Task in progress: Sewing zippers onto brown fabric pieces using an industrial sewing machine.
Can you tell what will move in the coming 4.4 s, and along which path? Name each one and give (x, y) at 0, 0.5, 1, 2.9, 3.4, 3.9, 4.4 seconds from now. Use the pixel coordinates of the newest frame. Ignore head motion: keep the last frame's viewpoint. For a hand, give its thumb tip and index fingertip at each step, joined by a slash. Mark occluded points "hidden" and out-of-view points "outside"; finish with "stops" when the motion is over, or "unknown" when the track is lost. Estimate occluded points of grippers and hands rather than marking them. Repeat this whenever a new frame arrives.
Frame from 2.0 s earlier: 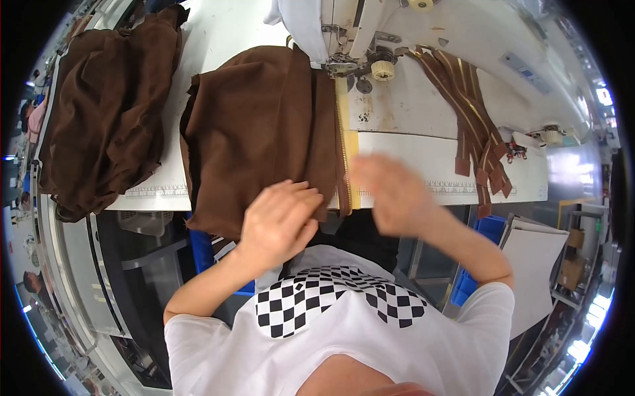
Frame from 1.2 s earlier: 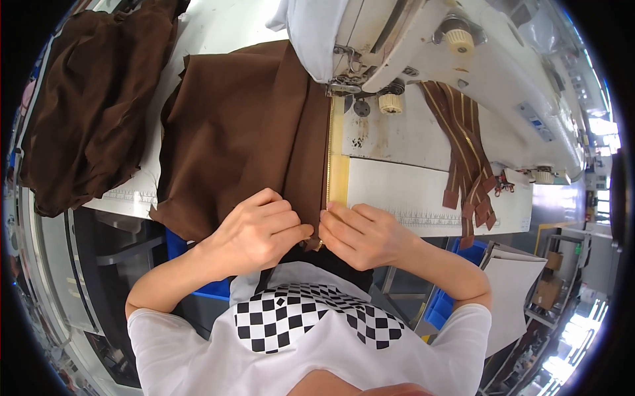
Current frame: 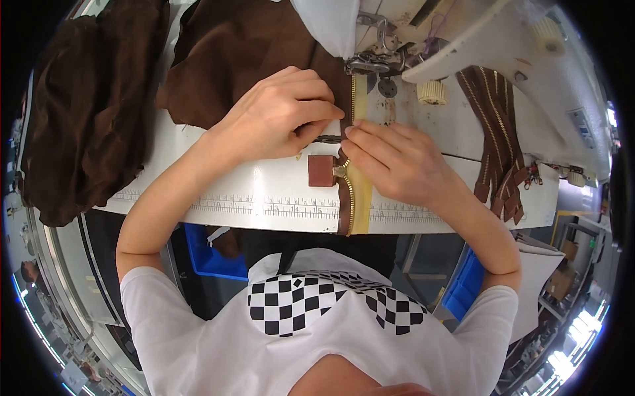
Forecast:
brown fabric piece with white strips: (238, 54) (241, 48) (231, 19) (194, 115) (210, 92) (198, 99) (201, 98)
brown zipper with gold teeth: (347, 153) (348, 152) (354, 146) (338, 190) (337, 168) (331, 170) (332, 170)
left hand: (321, 120)/(334, 114) (312, 123)/(336, 110) (309, 84)/(331, 80) (279, 182)/(266, 178) (324, 91)/(322, 79) (308, 105)/(322, 97) (301, 99)/(332, 92)
right hand: (364, 157)/(357, 145) (360, 156)/(353, 141) (376, 121)/(360, 113) (319, 137)/(309, 123) (348, 137)/(335, 118) (338, 156)/(333, 134) (344, 149)/(339, 128)

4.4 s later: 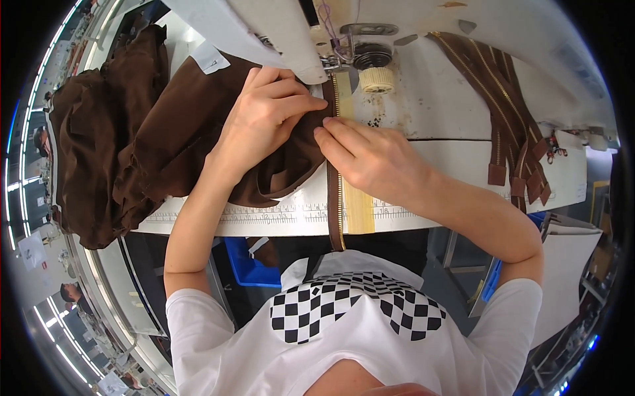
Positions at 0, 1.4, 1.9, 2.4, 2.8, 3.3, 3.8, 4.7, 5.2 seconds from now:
brown fabric piece with white strips: (203, 129) (215, 129) (213, 105) (227, 98) (202, 115) (196, 96) (213, 170) (239, 134) (232, 99)
brown zipper with gold teeth: (334, 173) (336, 167) (339, 160) (346, 160) (337, 170) (344, 165) (352, 159) (345, 142) (340, 108)
left hand: (294, 112)/(319, 99) (307, 125)/(324, 106) (299, 100)/(321, 84) (313, 95)/(330, 81) (298, 185)/(290, 169) (154, 6)/(154, 6) (305, 262)/(319, 244) (328, 214)/(329, 209) (330, 154)/(330, 145)
right hand: (342, 151)/(331, 132) (354, 141)/(341, 118) (364, 103)/(359, 87) (419, 69)/(415, 51) (352, 234)/(347, 224) (363, 237)/(351, 226) (370, 248)/(361, 238) (366, 217)/(357, 208) (367, 162)/(360, 152)

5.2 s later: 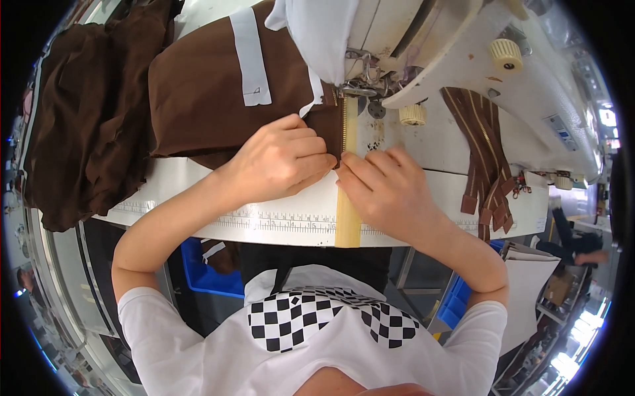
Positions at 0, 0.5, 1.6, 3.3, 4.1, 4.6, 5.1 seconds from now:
brown fabric piece with white strips: (238, 94) (234, 66) (234, 57) (211, 256) (210, 267) stops
brown zipper with gold teeth: (342, 127) (340, 111) (341, 101) hidden hidden hidden hidden
brown zipper with gold teeth: hidden hidden hidden hidden (380, 174) (378, 234) (195, 255)
left hand: (323, 168)/(327, 160) (323, 126)/(331, 118) (317, 114)/(330, 108) (223, 292)/(219, 286) (380, 115)/(390, 112) (335, 205)/(333, 181) (71, 291)/(68, 274)
right hand: (357, 182)/(353, 171) (359, 138)/(346, 127) (374, 125)/(353, 112) (432, 166)/(431, 155) (468, 162)/(475, 166) (379, 193)/(340, 188) (326, 279)/(300, 263)

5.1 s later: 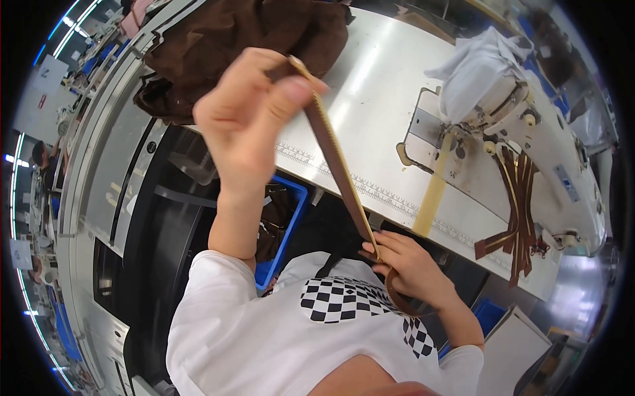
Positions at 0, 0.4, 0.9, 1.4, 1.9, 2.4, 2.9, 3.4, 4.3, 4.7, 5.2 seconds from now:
brown fabric piece with white strips: (253, 38) (253, 38) (283, 50) (363, 181) (351, 185) (354, 176) (370, 191) (374, 189) (366, 175) (366, 178) (369, 162)
brown zipper with gold teeth: (342, 173) (389, 233) (386, 223) (392, 220) (397, 217) (427, 207) (428, 202) (428, 203) (424, 201) (422, 200) (420, 198)
left hand: (314, 97)/(312, 90) (227, 77)/(214, 62) (252, 36)/(248, 21) (405, 103)/(424, 94) (429, 154)/(424, 135) (414, 120)/(409, 92) (435, 150)/(432, 147) (436, 149)/(437, 145) (428, 128)/(432, 117) (408, 139)/(422, 133) (384, 226)/(398, 216)
right hand: (386, 262)/(375, 239) (405, 226)/(395, 225) (398, 220)/(391, 209) (416, 216)/(413, 208) (391, 235)/(393, 229) (437, 178)/(439, 176) (445, 154)/(441, 156) (441, 155)/(437, 156) (427, 170)/(435, 149) (492, 148)/(495, 149) (412, 243)/(411, 225)

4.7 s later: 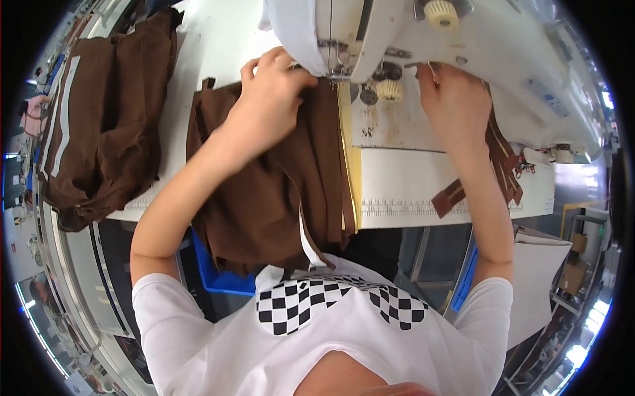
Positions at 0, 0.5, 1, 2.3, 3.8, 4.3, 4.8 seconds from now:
brown fabric piece with white strips: (273, 178) (257, 171) (259, 154) (243, 69) (236, 45) (255, 35) (226, 23)
brown zipper with gold teeth: (347, 173) (343, 172) (339, 171) (337, 162) (335, 170) (338, 160) (337, 166)
left hand: (297, 110)/(312, 93) (307, 233)/(314, 220) (315, 245)/(324, 234) (317, 119)/(324, 115) (295, 108)/(312, 106) (252, 4)/outside (187, 24)/(190, 14)
right hand: (416, 69)/(423, 68) (357, 227)/(344, 211) (353, 235)/(346, 230) (351, 152)/(346, 141) (338, 157)/(335, 129) (346, 133)/(339, 102) (347, 133)/(339, 105)

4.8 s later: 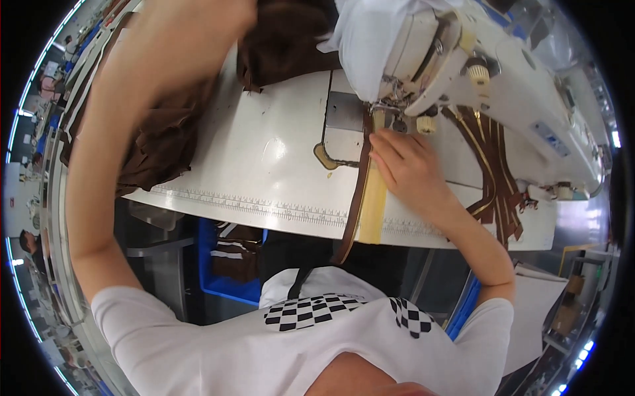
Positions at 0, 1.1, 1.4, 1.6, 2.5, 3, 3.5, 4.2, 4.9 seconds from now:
brown fabric piece with white strips: (283, 40) (258, 136) (258, 133) (258, 134) (261, 120) (276, 125) (281, 154) (287, 154) (284, 124)
brown zipper with gold teeth: (359, 188) (349, 200) (349, 197) (349, 198) (356, 192) (355, 193) (364, 184) (365, 194) (367, 168)
left hand: (247, 32)/(250, 22) (341, 129)/(353, 124) (338, 131)/(353, 127) (341, 133)/(355, 129) (345, 127)/(359, 119) (311, 201)/(305, 194) (342, 257)/(343, 254) (341, 260)/(351, 250) (342, 218)/(350, 211)
right hand: (372, 159)/(369, 133) (365, 172)/(365, 163) (364, 171)/(367, 165) (365, 172)/(367, 166) (374, 152)/(372, 141) (401, 201)/(389, 181) (364, 257)/(362, 249) (369, 265)/(365, 256) (371, 225)/(367, 217)

